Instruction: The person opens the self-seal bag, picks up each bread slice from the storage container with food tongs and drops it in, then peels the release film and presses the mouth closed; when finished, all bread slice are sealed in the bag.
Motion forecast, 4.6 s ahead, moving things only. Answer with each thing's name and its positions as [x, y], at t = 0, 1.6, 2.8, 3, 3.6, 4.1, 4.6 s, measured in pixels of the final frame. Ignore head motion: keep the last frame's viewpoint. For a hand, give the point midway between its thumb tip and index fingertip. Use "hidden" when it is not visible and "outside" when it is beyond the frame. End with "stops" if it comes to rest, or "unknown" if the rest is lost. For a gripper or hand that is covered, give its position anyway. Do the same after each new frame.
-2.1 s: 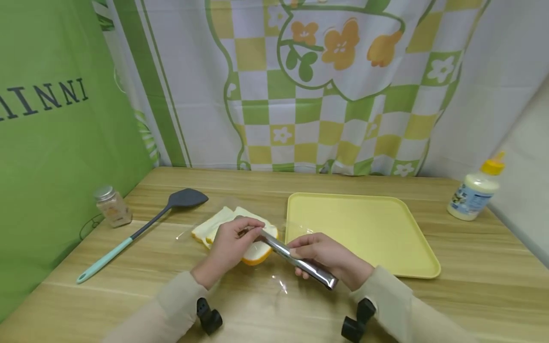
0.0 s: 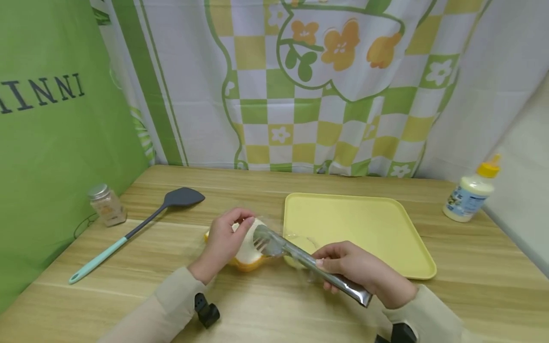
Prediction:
metal food tongs: [309, 263] [337, 246] [435, 240] [448, 240] [458, 247] [452, 247] [461, 244]
clear self-seal bag: [253, 245] [243, 238] stops
white bread slice: [240, 243] [233, 234] stops
left hand: [260, 219] [253, 207] [251, 211] [251, 212] [250, 213] [251, 213] [251, 184]
right hand: [315, 260] [346, 249] [440, 241] [458, 242] [469, 249] [462, 248] [429, 221]

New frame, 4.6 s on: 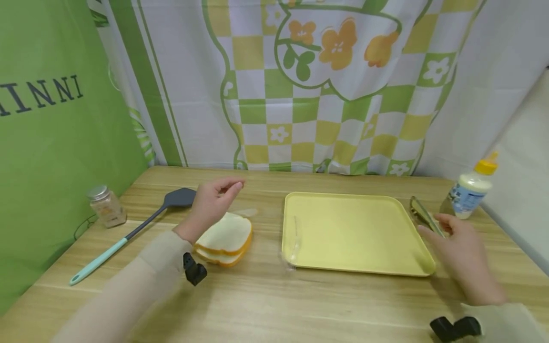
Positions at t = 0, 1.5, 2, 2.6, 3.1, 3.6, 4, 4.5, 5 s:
white bread slice: [225, 234] [225, 234] [225, 234] [225, 234] [225, 234] [225, 234] [225, 234] [225, 234] [232, 224]
white bread slice: [219, 254] [219, 254] [219, 254] [219, 254] [219, 254] [219, 254] [219, 254] [219, 254] [234, 245]
thin clear release film strip: [296, 240] [296, 238] [295, 240] [296, 240] [297, 241] [293, 241] [294, 240] [293, 240] [300, 227]
left hand: [250, 183] [289, 217] [287, 218] [288, 219] [289, 219] [288, 219] [288, 220] [285, 210] [266, 190]
right hand: [428, 219] [297, 216] [296, 219] [296, 221] [298, 222] [293, 221] [296, 224] [301, 223] [325, 231]

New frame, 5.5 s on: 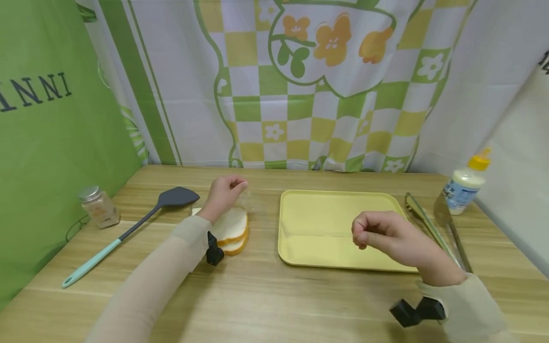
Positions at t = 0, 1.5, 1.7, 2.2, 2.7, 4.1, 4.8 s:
white bread slice: [230, 245] [240, 235] [235, 230] [236, 232] stops
thin clear release film strip: [319, 235] [372, 234] [369, 242] [351, 254] [348, 265] [318, 295] [318, 295]
left hand: [252, 184] [240, 174] [236, 174] [239, 175] [239, 175] [240, 166] [238, 161]
right hand: [359, 237] [448, 245] [438, 246] [415, 264] [395, 271] [319, 220] [282, 208]

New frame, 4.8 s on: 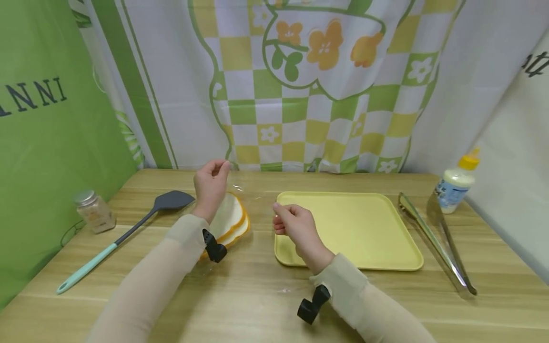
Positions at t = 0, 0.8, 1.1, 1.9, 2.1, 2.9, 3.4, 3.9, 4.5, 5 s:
clear self-seal bag: [232, 217] [239, 204] [242, 195] [270, 206] [273, 210] [280, 216] [277, 221] [277, 221] [271, 219] [272, 214]
white bread slice: [222, 218] [231, 220] [236, 215] [264, 228] [266, 233] [277, 239] [274, 244] [273, 245] [266, 242] [268, 238]
white bread slice: [235, 230] [245, 212] [247, 205] [273, 218] [275, 221] [286, 228] [283, 233] [283, 233] [276, 230] [277, 227]
left hand: [234, 163] [204, 139] [190, 132] [212, 148] [212, 149] [224, 156] [221, 158] [221, 159] [221, 143] [214, 151]
right hand: [278, 209] [297, 176] [310, 155] [342, 152] [345, 153] [345, 160] [347, 170] [345, 172] [341, 169] [335, 163]

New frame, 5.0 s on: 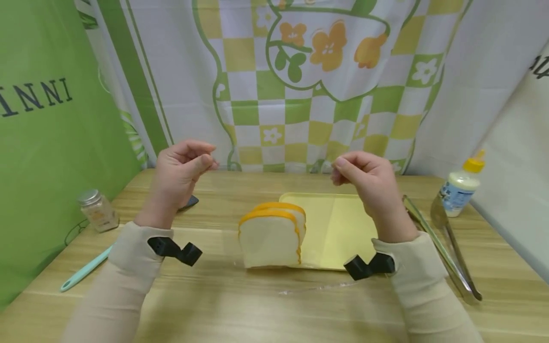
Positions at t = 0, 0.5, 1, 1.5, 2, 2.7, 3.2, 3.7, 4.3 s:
clear self-seal bag: [274, 215] [272, 217] [275, 215] [279, 205] [281, 216] [283, 223] [282, 219] stops
white bread slice: [269, 239] [268, 239] [272, 236] [275, 225] [278, 238] [279, 246] [278, 240] stops
white bread slice: [279, 229] [277, 229] [280, 225] [283, 216] [287, 226] [289, 235] [287, 230] stops
left hand: [216, 152] [222, 166] [223, 162] [224, 158] [223, 164] [222, 173] [222, 171] [230, 176] [241, 178]
right hand: [337, 165] [334, 164] [339, 158] [347, 152] [360, 162] [362, 169] [355, 170] [355, 177] [300, 155]

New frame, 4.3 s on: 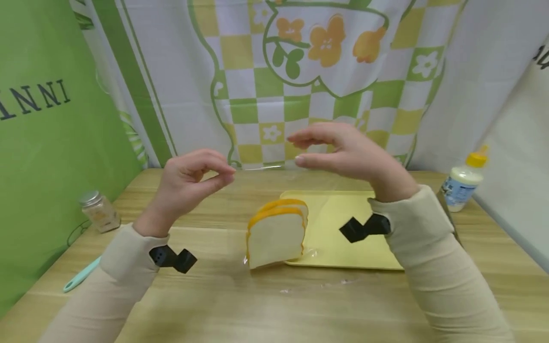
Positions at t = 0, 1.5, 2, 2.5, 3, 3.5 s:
clear self-seal bag: [278, 215] [271, 216] [253, 213] [220, 229] [227, 228] hidden
white bread slice: [275, 237] [270, 238] [253, 231] [216, 250] [222, 241] hidden
white bread slice: [282, 227] [279, 228] [262, 221] [226, 242] [231, 237] hidden
left hand: [238, 178] [216, 170] [190, 165] [167, 164] [195, 170] unknown
right hand: [297, 153] [328, 179] [317, 169] [274, 177] [273, 179] unknown

